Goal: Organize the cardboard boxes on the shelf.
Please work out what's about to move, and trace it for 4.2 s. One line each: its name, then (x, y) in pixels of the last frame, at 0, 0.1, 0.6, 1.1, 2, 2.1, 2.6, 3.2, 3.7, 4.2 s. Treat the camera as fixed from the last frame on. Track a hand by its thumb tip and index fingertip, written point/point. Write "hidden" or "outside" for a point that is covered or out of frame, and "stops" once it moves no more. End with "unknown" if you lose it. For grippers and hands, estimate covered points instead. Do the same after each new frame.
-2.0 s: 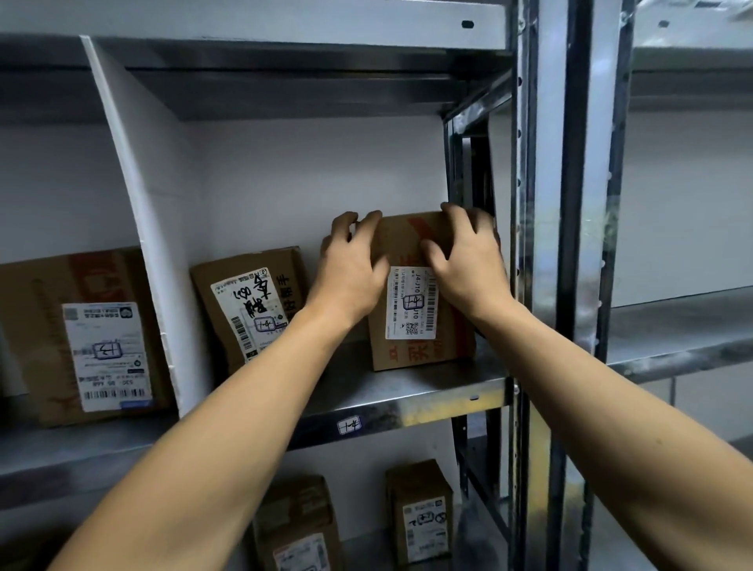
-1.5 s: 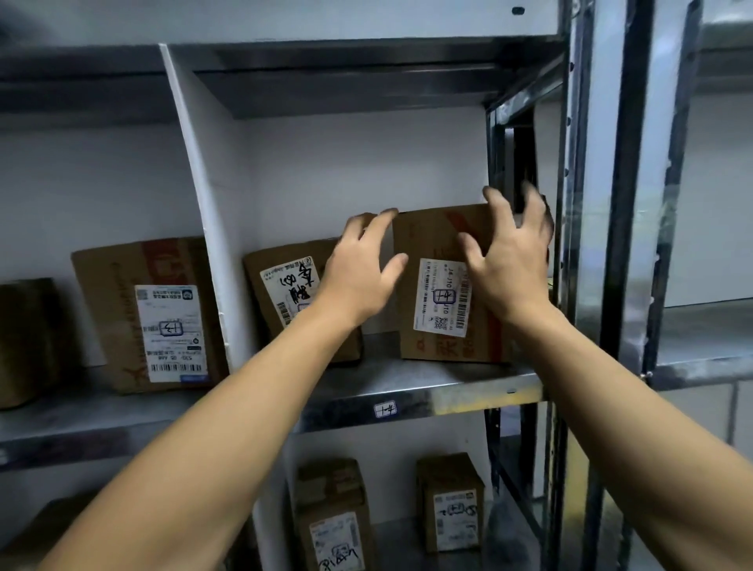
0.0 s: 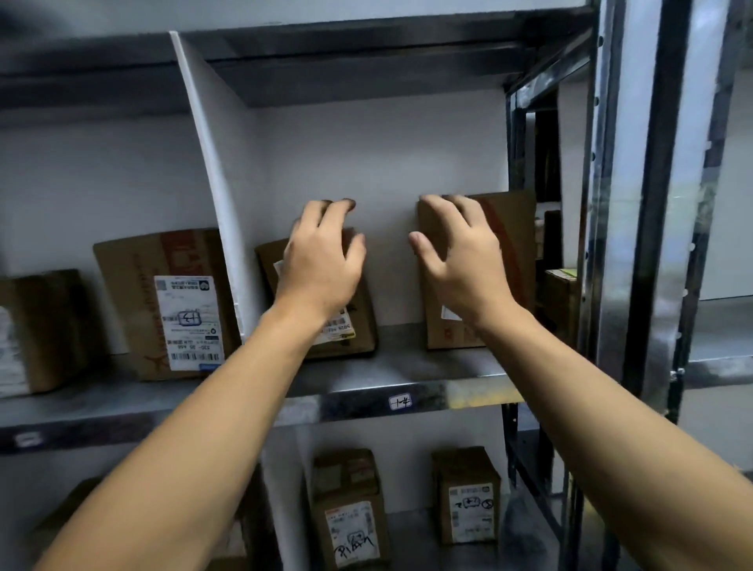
cardboard box with black marker characters on label: (320, 301) (320, 301) (325, 294) (346, 294) (349, 342) stops
left hand: (359, 232)/(349, 201) (338, 237)/(330, 205) (315, 255)/(308, 222) (315, 266)/(307, 230) (355, 511)/(349, 469) (355, 520)/(347, 478) (342, 495)/(334, 471) (341, 509)/(335, 493) (442, 478)/(433, 446) (454, 500)/(449, 472)
right hand: (416, 233)/(425, 198) (384, 239)/(393, 201) (342, 262)/(346, 226) (358, 264)/(368, 222) (398, 505)/(399, 468) (393, 516)/(396, 479) (371, 485)/(371, 460) (377, 508)/(372, 479) (481, 460)/(479, 446) (484, 486)/(485, 470)

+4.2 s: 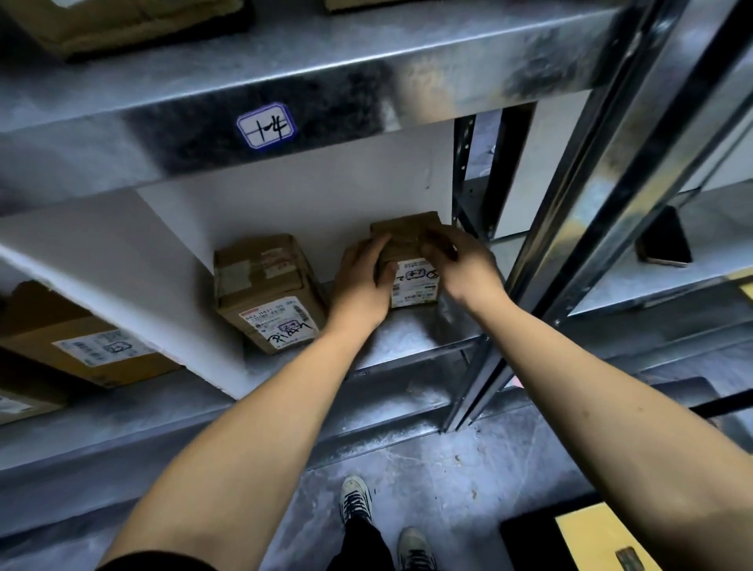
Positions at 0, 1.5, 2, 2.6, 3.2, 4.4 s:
orange-brown cardboard box: (82, 339) (82, 339) (82, 339) (90, 330) (130, 335) (153, 331)
small cardboard box with torn label: (21, 394) (21, 394) (21, 394) (21, 394) (21, 394) outside
left hand: (390, 265)/(385, 236) outside outside (34, 350)/(22, 304) (60, 355)/(63, 322) outside
right hand: (425, 246)/(428, 227) (108, 513)/(120, 457) (11, 421)/(27, 367) (78, 328)/(90, 296) (109, 331)/(129, 311) outside

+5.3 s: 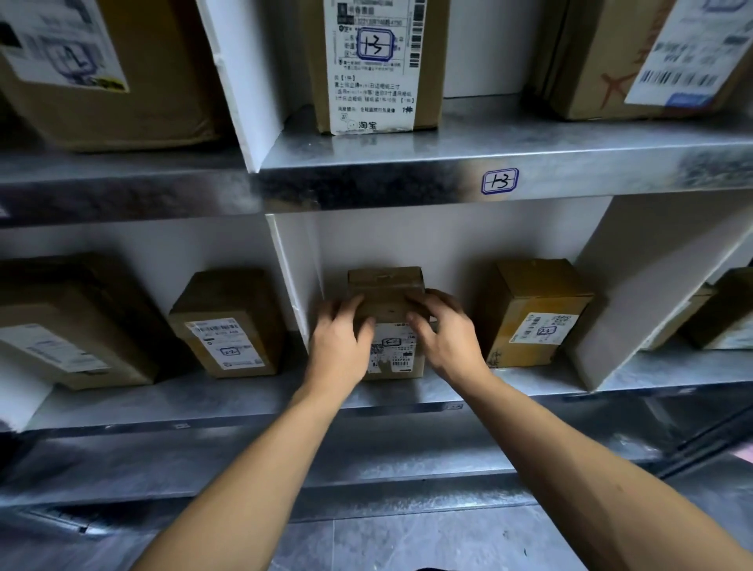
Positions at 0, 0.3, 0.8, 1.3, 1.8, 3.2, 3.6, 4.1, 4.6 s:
small cardboard box with white shipping label: (229, 323) (229, 323) (229, 323) (229, 323) (229, 323) (263, 330) (280, 337) stops
left hand: (371, 318)/(360, 295) (375, 319)/(362, 291) (368, 369)/(363, 331) (271, 436)/(261, 390) (159, 360)/(148, 321) (196, 332)/(198, 302) (51, 327)/(52, 297) outside outside
right hand: (410, 314)/(407, 296) (414, 311)/(415, 293) (426, 374)/(432, 351) (343, 435)/(347, 398) (207, 368)/(221, 331) (238, 325)/(251, 304) (135, 330)/(151, 304) (28, 307)/(55, 272) (42, 320)/(65, 289)

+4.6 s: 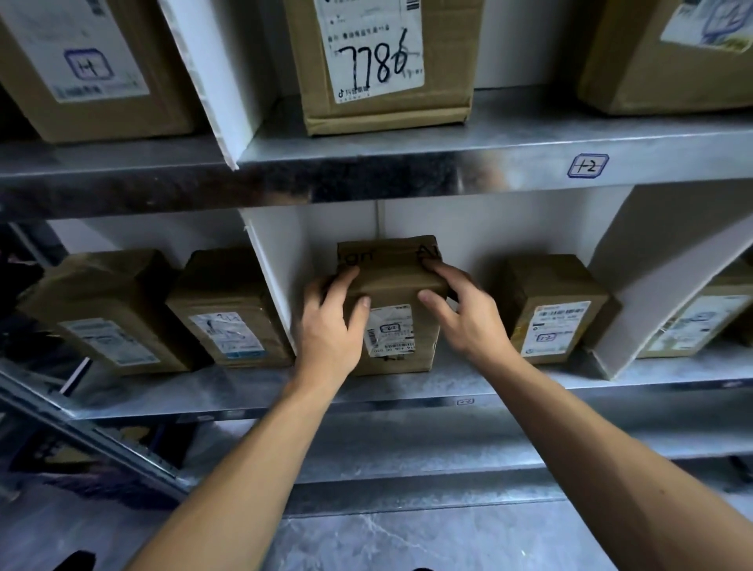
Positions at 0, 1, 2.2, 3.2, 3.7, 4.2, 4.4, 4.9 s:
small cardboard box with blue-striped label: (229, 310) (229, 310) (216, 310) (188, 316) (188, 316) (188, 316) (185, 323) (214, 320)
cardboard box with clear-taped top: (112, 313) (112, 313) (112, 313) (119, 312) (116, 315) (95, 322) (84, 317) (84, 317)
left hand: (363, 296)/(354, 268) (305, 410)/(294, 370) (191, 308)/(192, 278) (54, 300)/(47, 275) (40, 303)/(43, 284) (35, 307)/(35, 288) (91, 304)/(90, 274) (194, 314)/(197, 283)
right hand: (423, 290)/(426, 262) (378, 399)/(376, 364) (238, 300)/(254, 286) (92, 294)/(116, 276) (75, 312)/(97, 299) (66, 315)/(83, 282) (153, 298)/(174, 277) (235, 313)/(251, 292)

